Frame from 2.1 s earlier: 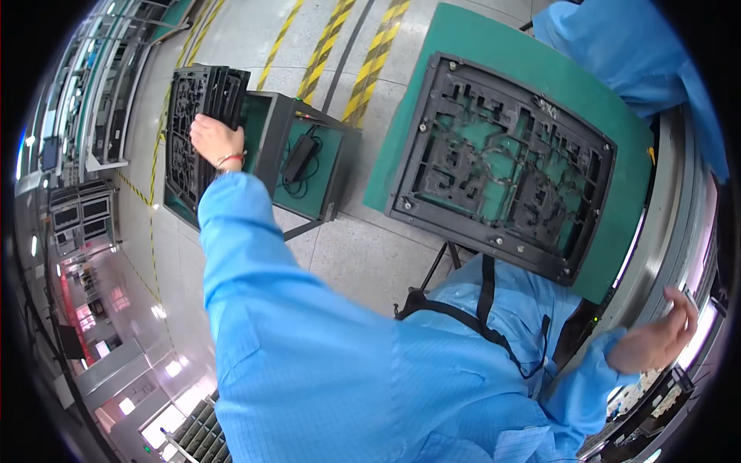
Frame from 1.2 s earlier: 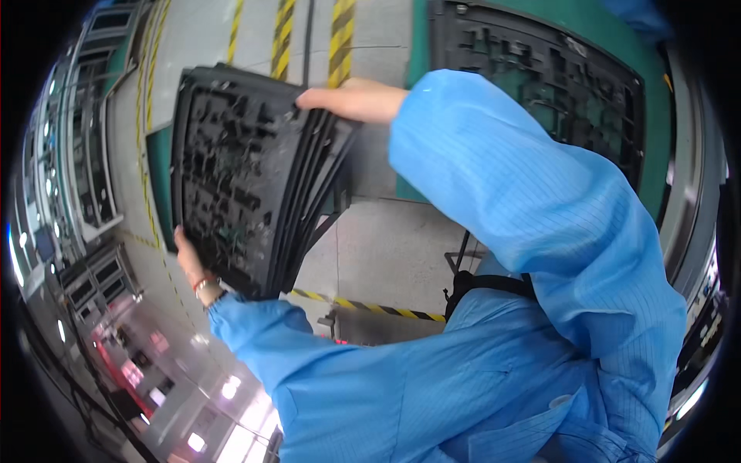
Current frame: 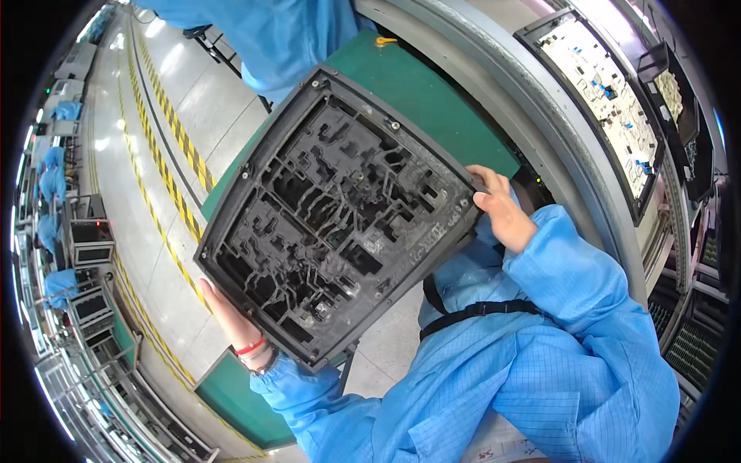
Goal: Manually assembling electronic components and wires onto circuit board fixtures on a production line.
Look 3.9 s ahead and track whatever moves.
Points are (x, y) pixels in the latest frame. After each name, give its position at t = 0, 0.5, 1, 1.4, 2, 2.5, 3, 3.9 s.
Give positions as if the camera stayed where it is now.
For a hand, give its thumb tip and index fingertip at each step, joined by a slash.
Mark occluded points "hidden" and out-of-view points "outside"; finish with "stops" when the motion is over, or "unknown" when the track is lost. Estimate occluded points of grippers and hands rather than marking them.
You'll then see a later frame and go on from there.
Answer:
stack of black fixtures: (336, 214) (333, 237) hidden hidden hidden hidden hidden hidden
black board fixture: hidden (278, 242) (376, 191) (640, 278) (637, 272) (638, 270) (646, 268) (639, 259)
left hand: (199, 281)/(214, 260) (182, 300)/(182, 284) (168, 277)/(186, 227) (650, 199)/(641, 176) (646, 200)/(639, 189) (639, 208)/(629, 179) (639, 256)/(661, 228) (581, 291)/(591, 309)
right hand: (472, 197)/(464, 172) (385, 203)/(396, 140) (581, 267)/(584, 194) (650, 343)/(651, 326) (642, 335)/(645, 322) (648, 342)/(636, 327) (649, 328)/(641, 322) unknown

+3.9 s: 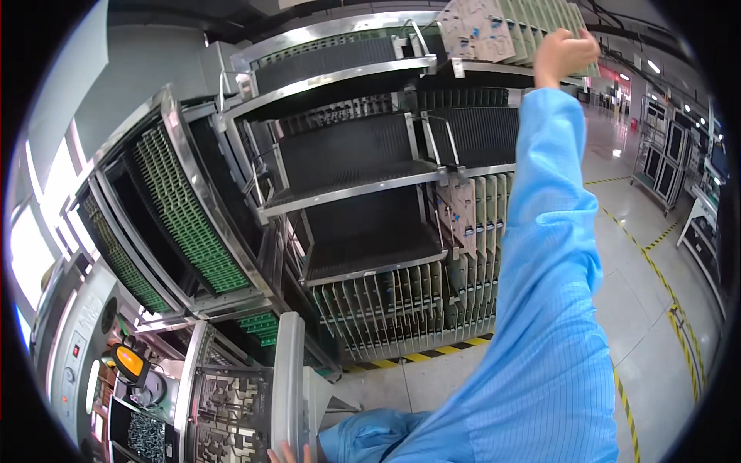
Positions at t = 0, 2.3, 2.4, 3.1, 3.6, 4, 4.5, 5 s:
black board fixture: (232, 417) (232, 417) (232, 417) (246, 447) (237, 437) (238, 438) (237, 440) (230, 436)
white circuit board: (567, 29) hidden (254, 192) (193, 361) (178, 370) (179, 351) (168, 356) (215, 341)
left hand: outside/(304, 450) outside/(309, 447) outside/(311, 450) outside outside outside outside outside

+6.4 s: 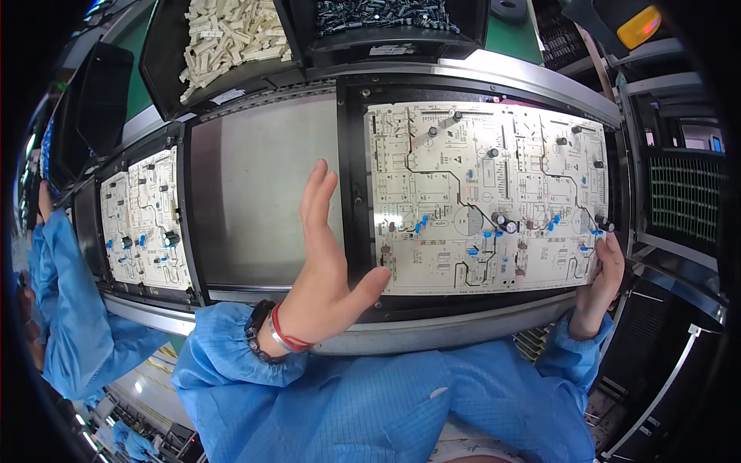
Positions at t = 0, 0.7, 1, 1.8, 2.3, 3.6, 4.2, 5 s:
white circuit board: (492, 197) (442, 187) stops
left hand: (378, 271)/(331, 173) (395, 261)/(383, 184) (374, 293)/(417, 245) (332, 286)/(366, 244) (344, 168)/(366, 149) (344, 151)/(360, 122) (281, 38)/(288, 25) (296, 89)/(298, 62)
right hand: (603, 242)/(595, 221) (554, 243)/(578, 208) (533, 281)/(541, 241) (556, 271)/(552, 249) (557, 268)/(554, 247) (549, 123)/(555, 114) (495, 52)/(484, 26) (450, 53)/(441, 41)

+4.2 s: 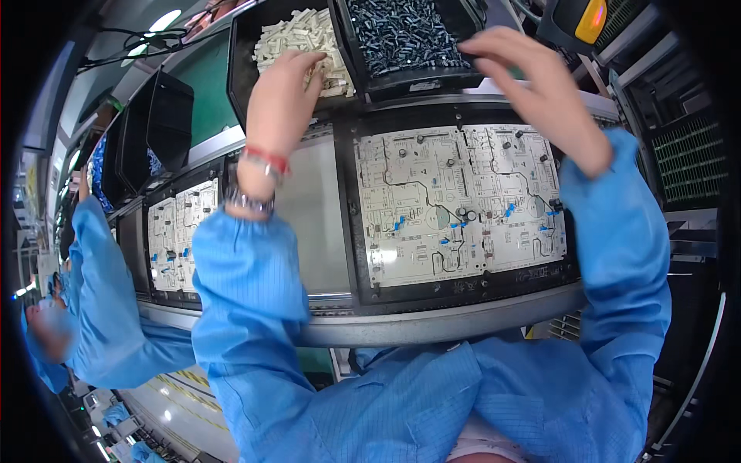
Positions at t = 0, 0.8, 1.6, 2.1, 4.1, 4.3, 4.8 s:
white plastic connector: hidden (346, 90) hidden hidden hidden hidden (436, 165)
left hand: (317, 78)/(322, 67) (332, 114)/(333, 94) (381, 189)/(385, 171) (397, 179)/(400, 161) (417, 201)/(437, 173) (421, 202)/(445, 169) (319, 88)/(319, 78)
right hand: (482, 68)/(469, 49) (447, 75)/(440, 68) (441, 247)/(424, 243) (442, 243)/(428, 236) unknown

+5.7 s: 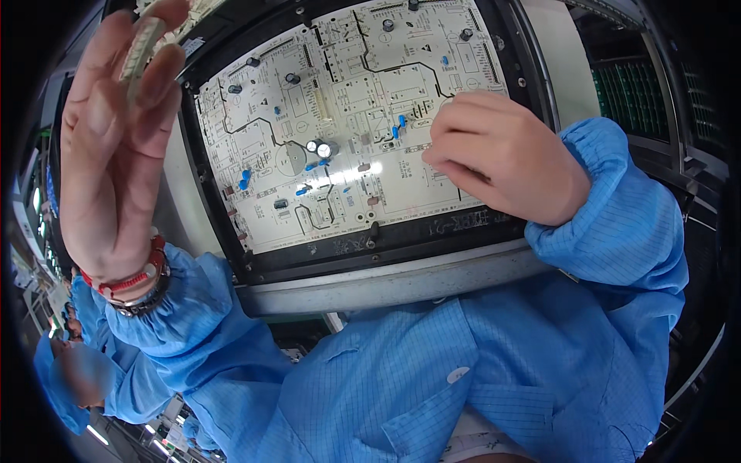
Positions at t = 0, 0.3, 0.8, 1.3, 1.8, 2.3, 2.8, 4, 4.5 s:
black board fixture: (347, 125) (347, 125) (361, 121) (314, 122) (322, 16) stops
black board fixture: hidden hidden hidden hidden hidden (327, 300) (371, 302) (570, 4) outside
white circuit board: (347, 122) (347, 122) (360, 118) (315, 120) (320, 15) stops
white plastic connector: (139, 52) (294, 32) (453, 73) hidden hidden hidden hidden hidden hidden
small dark capacitor: (438, 141) (441, 163) (441, 163) (441, 163) hidden hidden hidden hidden hidden
left hand: (78, 154)/(129, 39) (328, 79)/(352, 43) (478, 95)/(486, 60) (428, 74)/(445, 30) (309, 65)/(333, 31) (246, 308)/(245, 311) (298, 346)/(293, 350) outside outside
right hand: (443, 166)/(443, 156) (484, 111)/(464, 80) (551, 34)/(541, 19) (518, 16)/(507, 8) (472, 6)/(474, 11) outside outside outside/(615, 0) outside

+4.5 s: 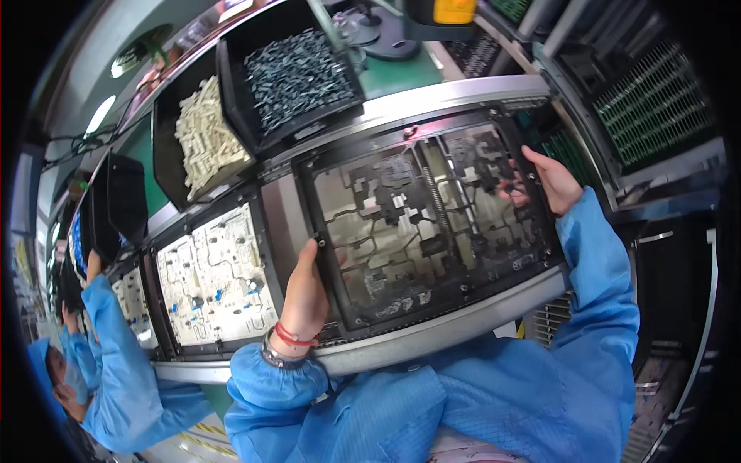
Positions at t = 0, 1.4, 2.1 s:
black board fixture: (428, 220) (471, 270) (471, 270)
left hand: (311, 243)/(330, 235) (428, 309)/(495, 305) (429, 315)/(494, 311)

